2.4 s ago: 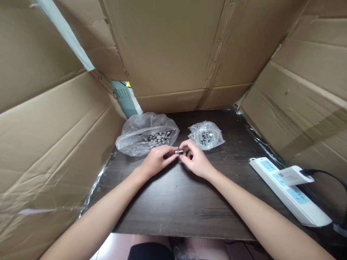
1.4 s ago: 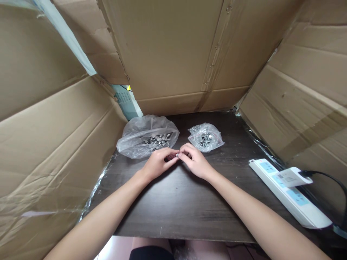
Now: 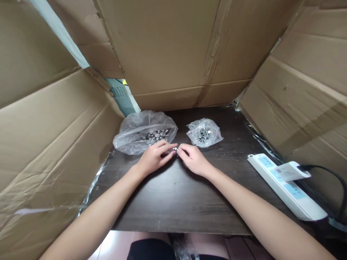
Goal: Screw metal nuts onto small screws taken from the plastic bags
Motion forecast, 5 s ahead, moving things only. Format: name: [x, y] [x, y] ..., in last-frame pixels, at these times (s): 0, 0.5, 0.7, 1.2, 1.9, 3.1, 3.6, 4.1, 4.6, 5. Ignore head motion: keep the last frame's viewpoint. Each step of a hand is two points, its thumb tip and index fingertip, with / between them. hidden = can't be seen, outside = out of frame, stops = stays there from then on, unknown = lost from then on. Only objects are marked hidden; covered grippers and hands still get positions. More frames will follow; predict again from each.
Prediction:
left hand: [174, 152]/[177, 148] [171, 154]/[172, 153] [171, 156]/[173, 153] [173, 154]/[176, 146] [175, 145]/[174, 148] [178, 155]/[174, 151] [176, 155]/[173, 151] [175, 156]/[173, 152] stops

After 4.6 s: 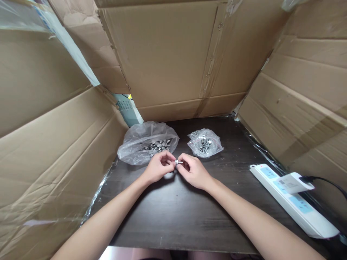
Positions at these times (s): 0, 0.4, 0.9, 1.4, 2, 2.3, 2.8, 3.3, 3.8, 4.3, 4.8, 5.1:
small metal screw with nut: [178, 162] [178, 163] [178, 163] [178, 163] [178, 163] [178, 163] [178, 162] [178, 163] [178, 163] [179, 161] [176, 157] [158, 146]
left hand: [177, 166]/[174, 163] [176, 168]/[174, 163] [177, 167]/[174, 163] [178, 166]/[174, 163] [178, 166]/[174, 163] [178, 166]/[174, 163] [179, 167]/[175, 164] [179, 167]/[175, 164] [180, 167]/[176, 163] [181, 167]/[181, 160] [176, 160]/[175, 156] [159, 147]/[156, 146]
right hand: [178, 165]/[179, 167] [177, 166]/[181, 169] [177, 164]/[179, 168] [177, 165]/[179, 168] [177, 163]/[180, 169] [178, 163]/[181, 169] [178, 162]/[182, 170] stops

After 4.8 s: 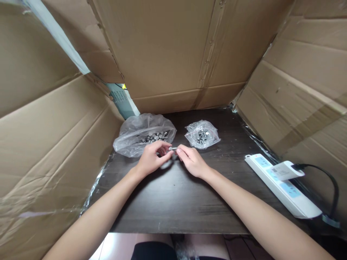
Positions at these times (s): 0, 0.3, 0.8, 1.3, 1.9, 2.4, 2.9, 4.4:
small metal screw with nut: [173, 148] [154, 138] hidden hidden hidden hidden hidden hidden
left hand: [172, 152]/[171, 147] [155, 139]/[153, 138] [150, 139]/[148, 138] [180, 165]/[181, 166] [177, 163]/[179, 165] [177, 163]/[179, 165] [177, 163]/[179, 165] [172, 152]/[165, 161]
right hand: [177, 149]/[180, 158] [175, 151]/[178, 159] [175, 153]/[177, 160] [206, 133]/[199, 136] [200, 139]/[199, 140] [200, 138]/[199, 140] [200, 135]/[199, 137] [203, 138]/[199, 135]

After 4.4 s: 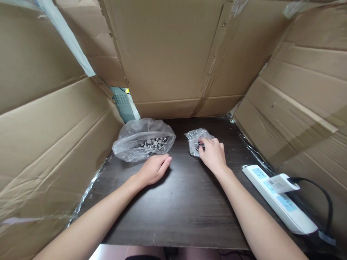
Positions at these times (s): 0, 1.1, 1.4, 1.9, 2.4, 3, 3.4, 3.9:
small metal nut: hidden [187, 146] [176, 152] [173, 157] [173, 158] hidden hidden hidden
left hand: [171, 158]/[164, 168] [170, 157]/[173, 159] [172, 159]/[175, 160] [172, 159]/[175, 160] [172, 159]/[175, 162] [172, 160]/[173, 163] stops
right hand: [201, 146]/[198, 143] [189, 147]/[182, 146] [178, 154]/[172, 152] [178, 157]/[170, 157] [177, 158]/[170, 158] [203, 144]/[201, 144] [202, 144]/[200, 144] [200, 145]/[199, 144]

